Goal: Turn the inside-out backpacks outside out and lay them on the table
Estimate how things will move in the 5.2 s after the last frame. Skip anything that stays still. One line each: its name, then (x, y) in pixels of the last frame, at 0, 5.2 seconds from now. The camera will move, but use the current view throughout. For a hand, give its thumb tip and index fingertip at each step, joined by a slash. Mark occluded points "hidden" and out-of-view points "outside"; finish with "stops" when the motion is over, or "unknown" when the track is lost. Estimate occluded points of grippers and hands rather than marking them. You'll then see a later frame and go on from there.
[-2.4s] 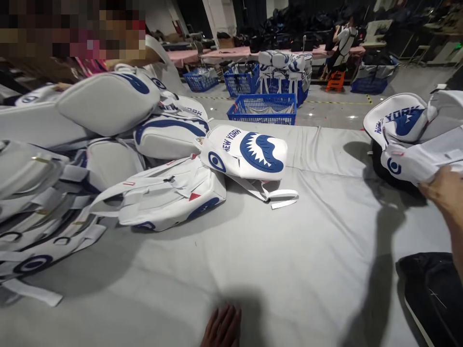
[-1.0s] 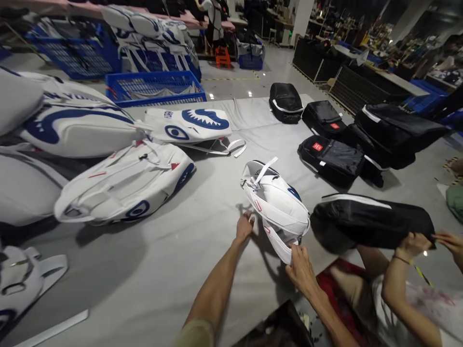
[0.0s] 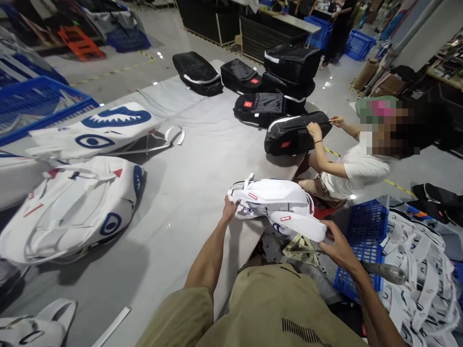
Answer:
white backpack with blue shark print: (273, 204) (376, 270)
left hand: (245, 200)/(232, 194) (379, 238)/(371, 238)

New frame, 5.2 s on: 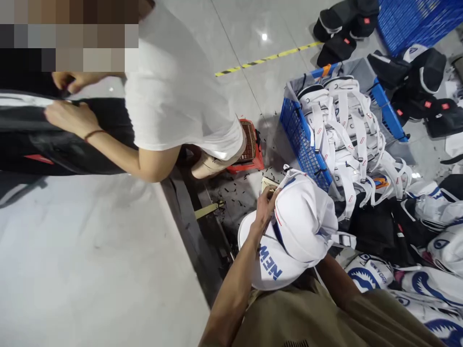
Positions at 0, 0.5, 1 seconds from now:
white backpack with blue shark print: (293, 231) (300, 235) (295, 217)
left hand: (279, 189)/(279, 188) (301, 255)/(278, 214) (258, 239)/(258, 221)

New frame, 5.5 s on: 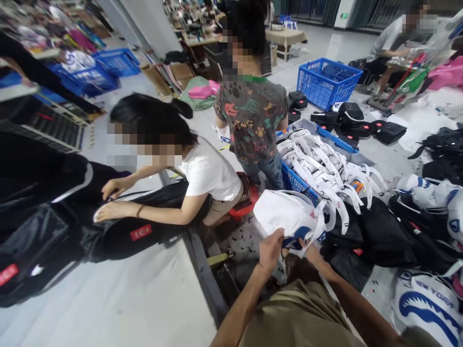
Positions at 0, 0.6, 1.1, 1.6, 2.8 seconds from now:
white backpack with blue shark print: (288, 219) (285, 214) (283, 210) (295, 223) (292, 231)
left hand: (277, 236)/(282, 232) (272, 226)/(272, 221) (273, 200)/(273, 198) unknown

